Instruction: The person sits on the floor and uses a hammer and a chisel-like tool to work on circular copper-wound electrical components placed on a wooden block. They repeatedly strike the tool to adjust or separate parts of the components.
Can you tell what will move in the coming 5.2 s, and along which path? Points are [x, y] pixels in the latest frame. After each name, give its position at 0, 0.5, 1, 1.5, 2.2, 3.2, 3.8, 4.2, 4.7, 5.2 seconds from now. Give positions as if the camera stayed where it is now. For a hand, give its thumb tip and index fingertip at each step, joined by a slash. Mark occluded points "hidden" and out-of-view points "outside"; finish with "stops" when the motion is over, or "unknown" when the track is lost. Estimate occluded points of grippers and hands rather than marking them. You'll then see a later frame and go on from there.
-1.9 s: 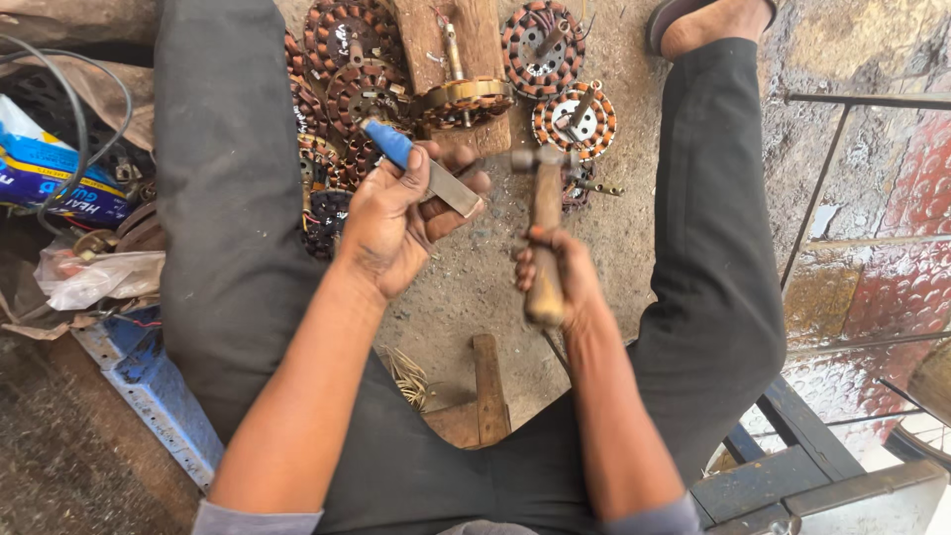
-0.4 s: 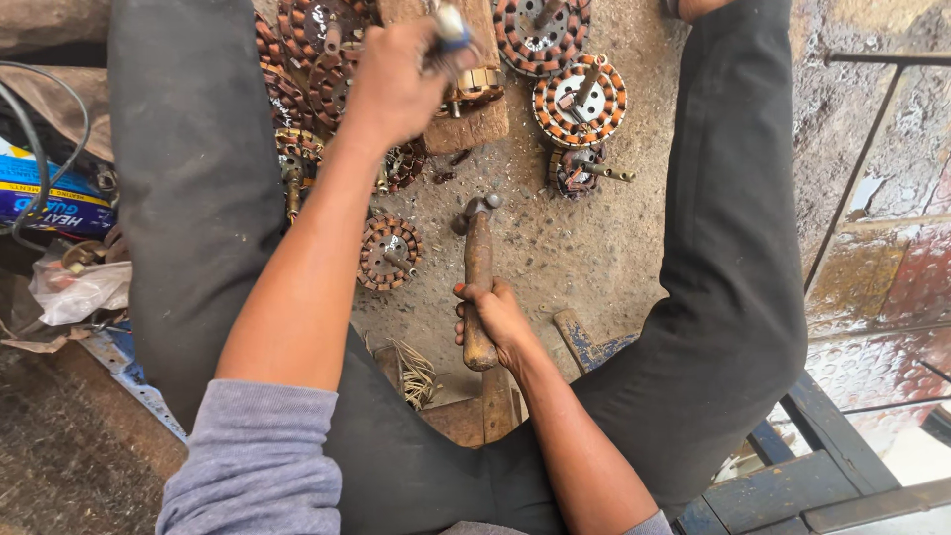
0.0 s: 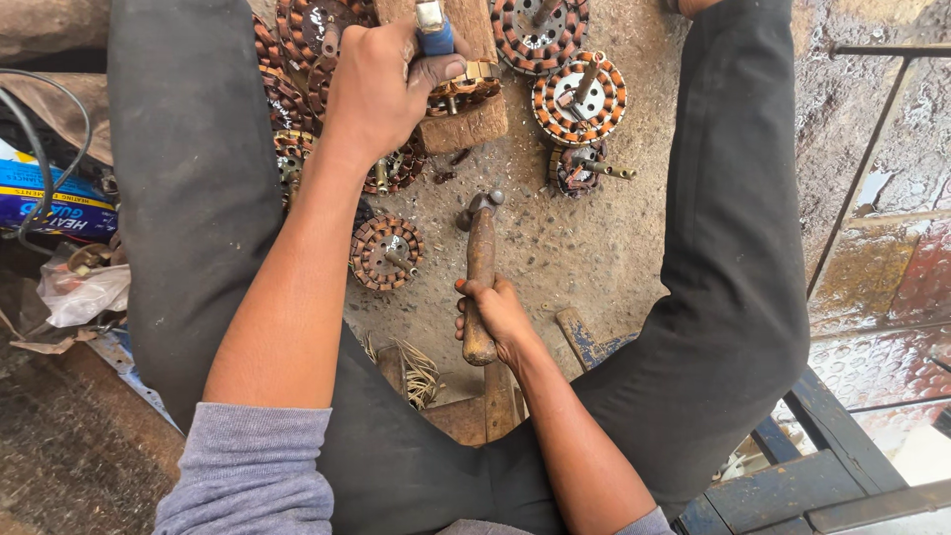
wooden-handled ball-peen hammer: [480, 265] [479, 264] [521, 264] [524, 284] [516, 300] outside [525, 298] [530, 295] [513, 223] [533, 218]
blue-handled chisel: [435, 37] [443, 44] [447, 74] [466, 85] [458, 47] [485, 91] [429, 21] [442, 40] [450, 73] [466, 79]
left hand: [467, 60]/[459, 45] [470, 63]/[460, 49] [461, 75]/[465, 66] [465, 73]/[465, 49] [474, 71]/[464, 46] [462, 80]/[477, 73] [450, 52]/[440, 44] [457, 65]/[447, 49] [458, 82]/[462, 55] [450, 81]/[466, 49]
right hand: [462, 284]/[465, 286] [460, 284]/[465, 283] [500, 326]/[512, 281] [500, 374]/[506, 345] [508, 343]/[506, 341] outside/[804, 521] [520, 350]/[523, 355] [519, 349]/[521, 351] [495, 353]/[516, 336] [524, 331]/[535, 331]

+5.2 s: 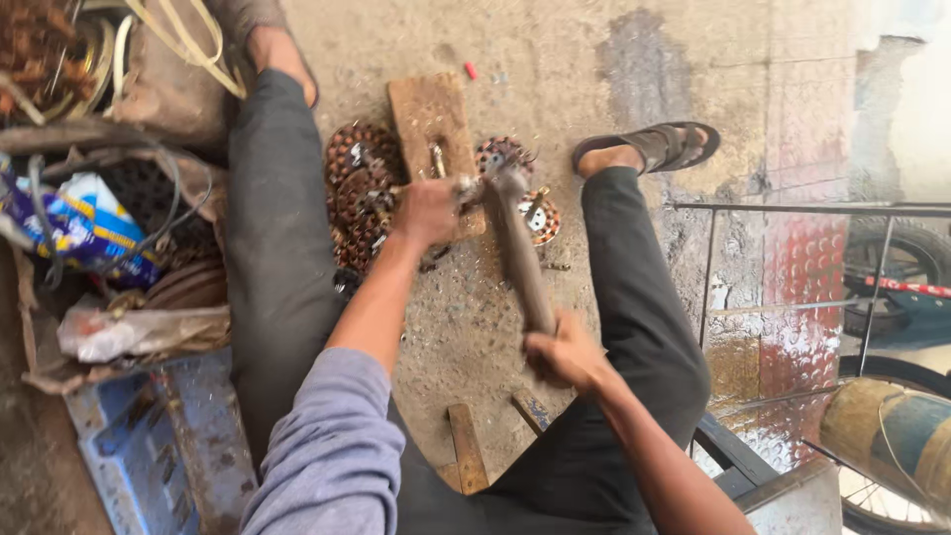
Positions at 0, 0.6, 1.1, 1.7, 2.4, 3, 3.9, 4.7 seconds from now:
wooden-handled ball-peen hammer: [523, 265] [514, 316] [515, 323] [514, 323] [528, 313] [597, 262] [554, 277] [535, 266]
blue-handled chisel: [464, 190] [438, 159] [437, 166] [448, 158] [463, 185] [475, 185] [482, 196] [472, 201]
left hand: [454, 190]/[463, 173] [452, 170]/[438, 172] [442, 210]/[426, 182] [474, 168]/[469, 163] [479, 184]/[468, 179] [466, 182]/[471, 175] [453, 179]/[472, 175] [455, 191]/[477, 178]
right hand: [523, 345]/[528, 351] [521, 371]/[523, 373] [519, 369]/[523, 372] [520, 368]/[522, 372] [531, 364]/[532, 363] [602, 370]/[602, 353] [557, 342]/[565, 340] [552, 339]/[558, 331]

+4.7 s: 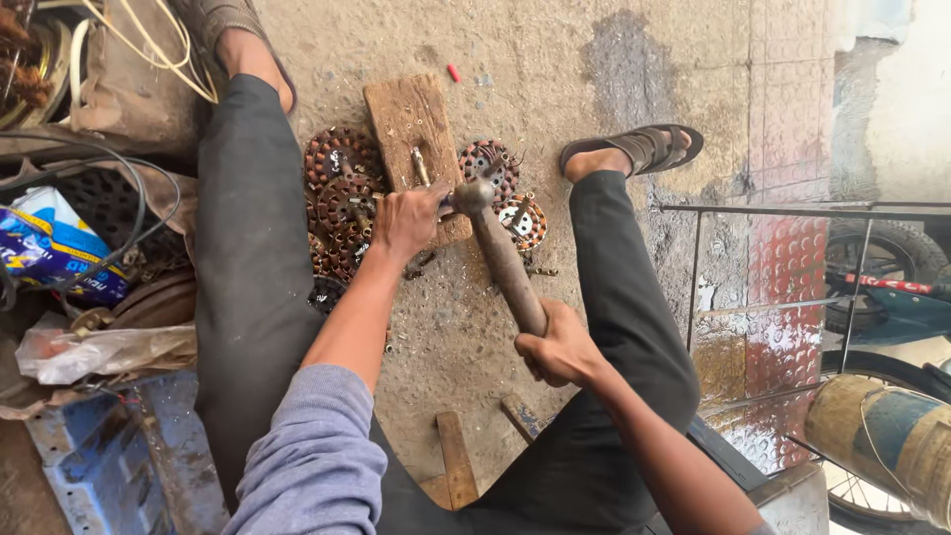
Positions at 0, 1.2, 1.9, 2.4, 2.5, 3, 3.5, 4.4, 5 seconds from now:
wooden-handled ball-peen hammer: [507, 270] [491, 258] [496, 279] [478, 282] [477, 281] [478, 281] [476, 281] [475, 283] [556, 274]
blue-handled chisel: [446, 204] [423, 171] [406, 168] [406, 171] [407, 170] [424, 159] [425, 159] [433, 194] [441, 201]
copper-wound stator with shaft: [446, 213] [446, 213] [428, 199] [430, 198] [430, 197] [447, 201] stops
left hand: [428, 193]/[451, 181] [434, 176]/[430, 163] [409, 207]/[394, 173] [398, 209]/[390, 182] [395, 208]/[390, 180] [445, 153]/[441, 149] [447, 173]/[440, 165] [449, 191]/[445, 182] [448, 195]/[447, 183]
right hand: [524, 344]/[530, 336] [497, 334]/[499, 321] [491, 305]/[488, 311] [474, 315]/[471, 318] [473, 316]/[470, 319] [473, 317]/[471, 319] [470, 319]/[469, 321] [468, 317]/[466, 319] [512, 368]/[532, 360]

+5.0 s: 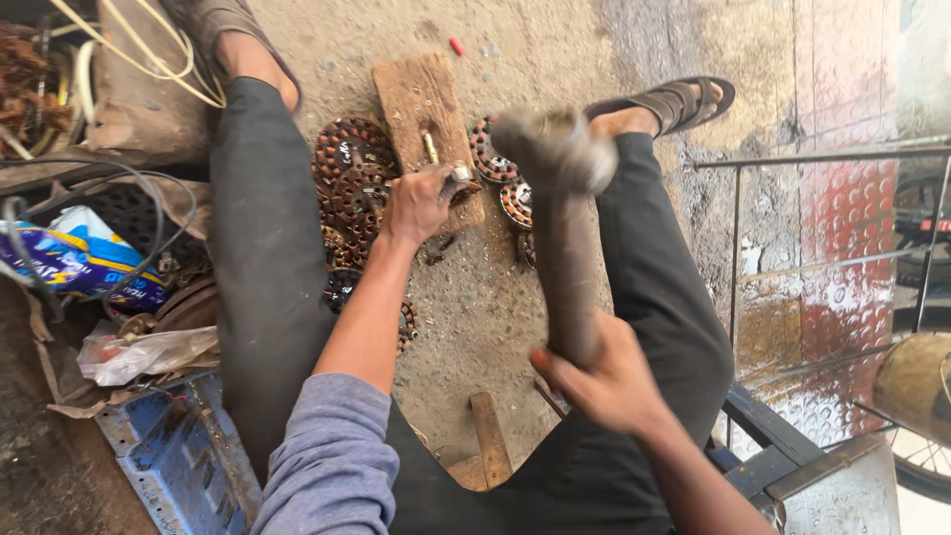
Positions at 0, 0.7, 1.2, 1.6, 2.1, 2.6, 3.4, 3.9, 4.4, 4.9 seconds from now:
wooden-handled ball-peen hammer: [565, 253] [524, 328] [544, 270] [541, 285] [519, 335] [547, 307] [516, 272] [518, 324] [515, 312] [562, 247]
blue-handled chisel: [453, 183] [441, 161] [452, 180] [469, 195] [458, 197] [446, 158] [463, 195] [429, 146] [443, 157] [445, 166]
left hand: [460, 176]/[458, 164] [459, 172]/[442, 173] [443, 176]/[459, 152] [455, 191]/[462, 178] [460, 196]/[458, 169] [458, 168]/[445, 174] [444, 181]/[462, 166] [449, 154]/[431, 162] [464, 164]/[460, 156] [463, 168]/[459, 157]
right hand: [524, 349]/[545, 340] [516, 354]/[514, 359] [539, 357]/[548, 357] [560, 369]/[559, 352] [527, 385]/[529, 379] [546, 361]/[551, 367] [525, 343]/[529, 347] [522, 368]/[525, 373] [519, 352]/[525, 360] [576, 349]/[577, 335]

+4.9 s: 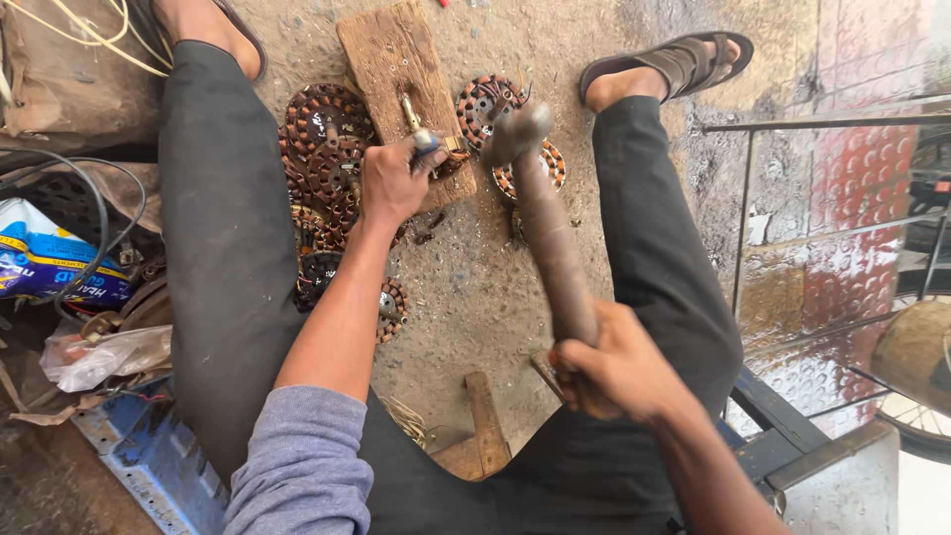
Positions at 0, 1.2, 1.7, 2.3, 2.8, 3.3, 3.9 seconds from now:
wooden-handled ball-peen hammer: [551, 245] [707, 235] [526, 264] [522, 234] [489, 257] stops
blue-handled chisel: [423, 149] [460, 162] [425, 153] [416, 145] [393, 140] [410, 130] [413, 134]
left hand: [444, 151]/[440, 138] [430, 156]/[445, 153] [436, 156]/[424, 152] [434, 148]/[430, 139] [402, 179]/[382, 145] [422, 126]/[428, 111] [437, 143]/[431, 132]
right hand: [566, 359]/[567, 343] [568, 366]/[578, 327] [529, 335]/[533, 324] [490, 282]/[490, 284] [486, 293]/[482, 297] [480, 291]/[476, 293] [476, 293]/[475, 294]

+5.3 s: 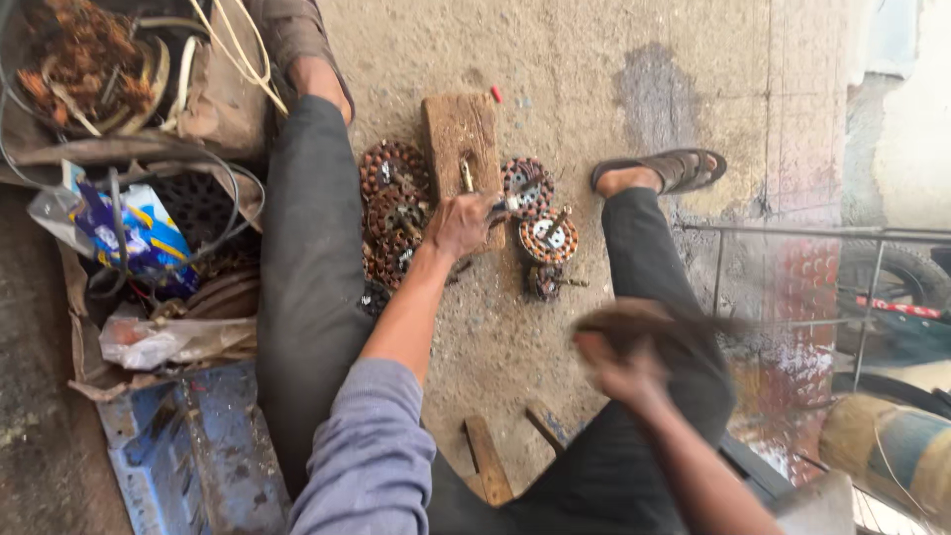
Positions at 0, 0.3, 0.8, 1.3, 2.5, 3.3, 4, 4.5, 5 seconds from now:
wooden-handled ball-peen hammer: [661, 327] [577, 324] [532, 325] [521, 334] [553, 261] [561, 257] [617, 261] [551, 286] [533, 239]
blue-handled chisel: [501, 207] [493, 200] [481, 188] [465, 155] [482, 201] [485, 198] [477, 200] [465, 189] [456, 177]
left hand: [481, 199]/[498, 185] [487, 194]/[497, 186] [477, 190]/[482, 188] [484, 172]/[472, 179] [487, 197]/[485, 188] [473, 188]/[487, 178] [458, 193]/[477, 187] [463, 195]/[460, 184] [468, 188]/[453, 187]
right hand: [578, 341]/[595, 324] [598, 420]/[598, 403] [545, 390]/[550, 391] [527, 386]/[532, 385] [556, 341]/[561, 334] [569, 340]/[575, 329] [605, 376]/[607, 356] [565, 367]/[566, 354] [536, 321]/[536, 315]

